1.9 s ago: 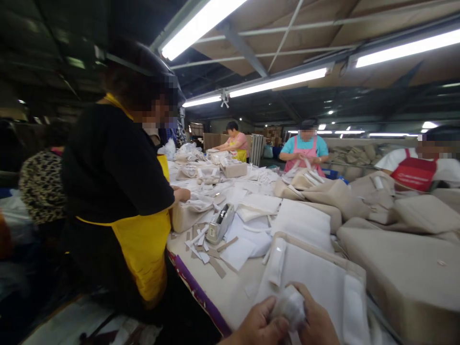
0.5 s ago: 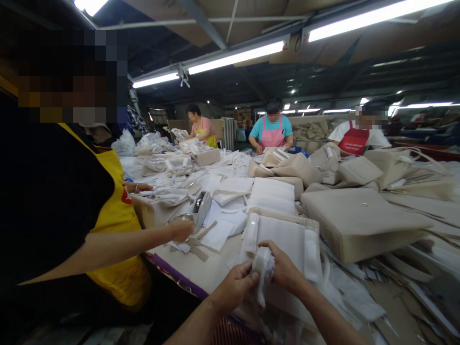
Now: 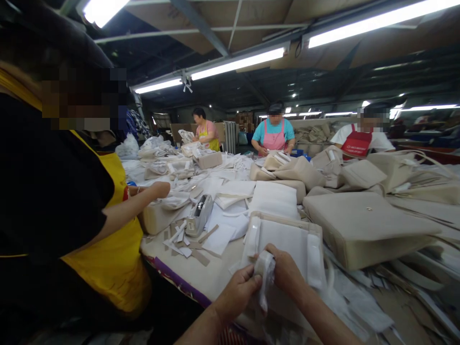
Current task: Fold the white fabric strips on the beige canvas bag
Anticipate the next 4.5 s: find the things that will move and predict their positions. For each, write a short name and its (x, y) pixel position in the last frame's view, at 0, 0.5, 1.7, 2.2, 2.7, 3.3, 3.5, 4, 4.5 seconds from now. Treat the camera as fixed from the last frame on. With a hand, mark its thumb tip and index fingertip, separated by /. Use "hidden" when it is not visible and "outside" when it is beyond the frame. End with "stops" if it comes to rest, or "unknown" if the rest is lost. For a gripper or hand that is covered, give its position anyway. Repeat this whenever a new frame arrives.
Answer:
left hand: (264, 278)/(270, 274) (270, 281)/(272, 273) (272, 280)/(265, 273) (272, 279)/(269, 274) (270, 275)/(272, 271) (269, 264)/(269, 273) (270, 264)/(270, 275) (268, 267)/(269, 271) (266, 262)/(267, 270)
right hand: (267, 261)/(263, 257) (277, 268)/(271, 266) (271, 273)/(269, 264) (275, 272)/(270, 261) (267, 266)/(266, 262) (270, 267)/(263, 261) (272, 267)/(265, 258) (270, 268)/(262, 260) (270, 275)/(267, 273)

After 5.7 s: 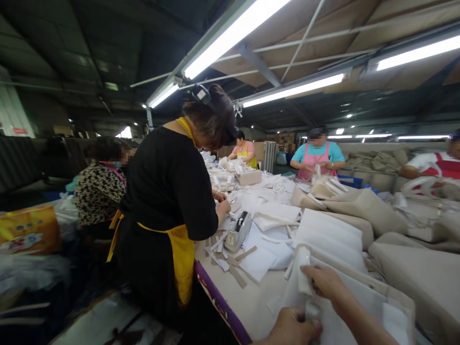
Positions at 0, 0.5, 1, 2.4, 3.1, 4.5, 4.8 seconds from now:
beige canvas bag with white-wrapped handles: (341, 307) (361, 333) (367, 337) (354, 338) stops
left hand: (322, 329)/(322, 333) (325, 314)/(327, 318) (320, 311)/(326, 313) (320, 309)/(318, 307) (319, 308)/(317, 305) stops
right hand: (304, 265)/(305, 274) (319, 316)/(316, 320) (321, 329)/(323, 343) outside outside outside outside

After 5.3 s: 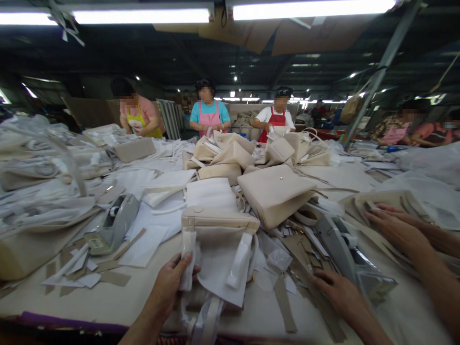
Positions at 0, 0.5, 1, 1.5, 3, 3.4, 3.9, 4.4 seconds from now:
narrow beige strip: hidden hidden hidden (292, 240) (249, 251) (224, 244) (220, 248) (222, 250)
left hand: (193, 256)/(194, 254) (193, 256)/(194, 253) (193, 256)/(194, 255) (193, 256)/(194, 254) (190, 254)/(194, 255) (184, 261)/(191, 261) stops
right hand: (316, 277)/(312, 276) (313, 277)/(309, 278) (293, 255)/(292, 257) (299, 243)/(298, 249) (264, 263)/(262, 267) (236, 251)/(241, 260) (230, 252)/(232, 261) (237, 252)/(238, 261)

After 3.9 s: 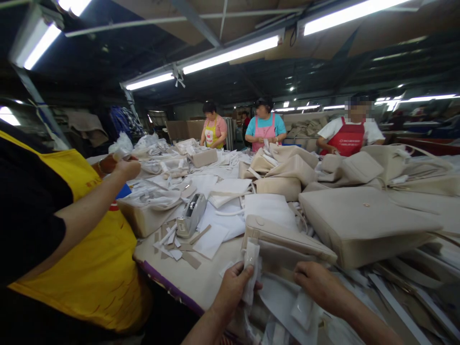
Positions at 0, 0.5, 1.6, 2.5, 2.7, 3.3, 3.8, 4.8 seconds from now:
beige canvas bag with white-wrapped handles: (286, 273) (284, 276) (287, 272) (283, 265) (282, 264) (281, 267) (270, 272) (276, 268)
narrow beige strip: (286, 266) (289, 270) (265, 267) (240, 262) (240, 263) (234, 265) stops
left hand: (253, 265)/(257, 268) (251, 264)/(253, 266) (256, 267)/(253, 264) (252, 269)/(251, 265) (252, 268)/(251, 266) (250, 275)/(250, 270) (253, 273)/(255, 270) (250, 275)/(251, 266)
right hand: (298, 275)/(300, 286) (308, 278)/(309, 290) (276, 275)/(272, 276) (261, 269)/(253, 269) (262, 268)/(252, 267) (275, 283)/(261, 280) (247, 263)/(250, 268) (266, 282)/(263, 285)

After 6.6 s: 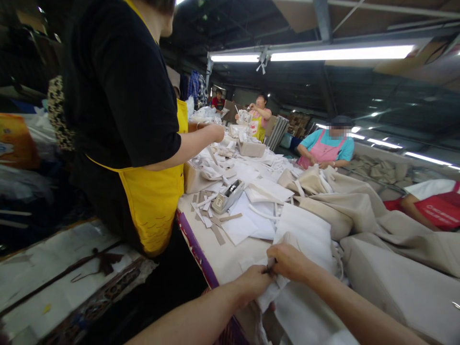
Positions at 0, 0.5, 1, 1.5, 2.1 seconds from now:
beige canvas bag with white-wrapped handles: (302, 292) (304, 296) (313, 296) (321, 300) (318, 305)
narrow beige strip: (271, 265) (273, 268) (277, 265) (281, 270) (283, 266)
left hand: (281, 275)/(282, 283) (279, 280)/(283, 284) (282, 288)/(285, 286) (285, 271)/(282, 284) (289, 280)/(282, 284)
right hand: (279, 267)/(274, 267) (277, 267)/(274, 272) (287, 287)/(277, 285) (292, 293)/(280, 277) (309, 295)/(293, 281)

